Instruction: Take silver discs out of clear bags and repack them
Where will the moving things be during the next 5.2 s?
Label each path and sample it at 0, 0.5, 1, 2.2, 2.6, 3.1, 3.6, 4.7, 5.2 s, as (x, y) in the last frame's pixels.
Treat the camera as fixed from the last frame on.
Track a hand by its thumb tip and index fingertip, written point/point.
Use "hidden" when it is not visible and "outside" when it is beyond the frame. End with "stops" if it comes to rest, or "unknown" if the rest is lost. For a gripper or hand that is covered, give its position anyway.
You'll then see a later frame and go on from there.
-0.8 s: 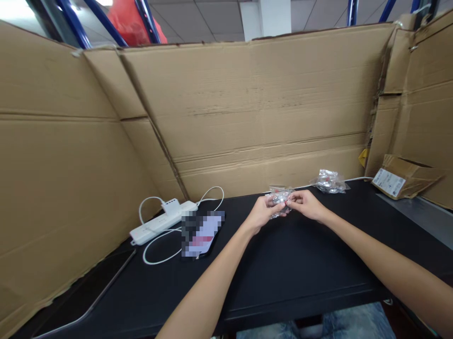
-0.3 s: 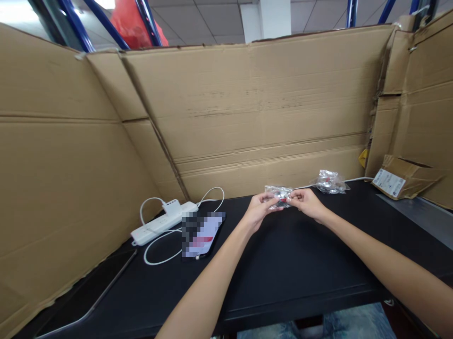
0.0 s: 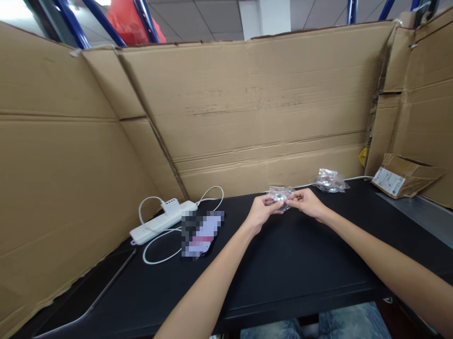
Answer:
left hand: (286, 203)/(285, 198) (286, 200)/(284, 196) (285, 198)/(283, 198) (282, 197)/(282, 192) (279, 194)/(281, 197) (281, 195)/(280, 194) (283, 196)/(282, 203) (278, 200)/(277, 210) (277, 194)/(277, 201)
right hand: (284, 202)/(287, 206) (285, 197)/(284, 202) (287, 194)/(290, 195) (291, 193)/(287, 194) (290, 191)/(286, 194) (288, 195)/(287, 192) (288, 198)/(288, 196) (290, 199)/(290, 200) (289, 205)/(286, 194)

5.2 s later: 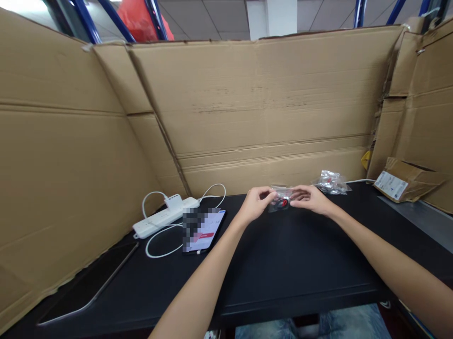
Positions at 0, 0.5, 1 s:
clear bag with silver discs and a red piece: (281, 199) (290, 186) (344, 180)
left hand: (279, 194)/(279, 200) (274, 187)/(275, 188) (277, 192)/(276, 198)
right hand: (291, 205)/(288, 194) (295, 190)/(297, 190) (344, 181)/(343, 180)

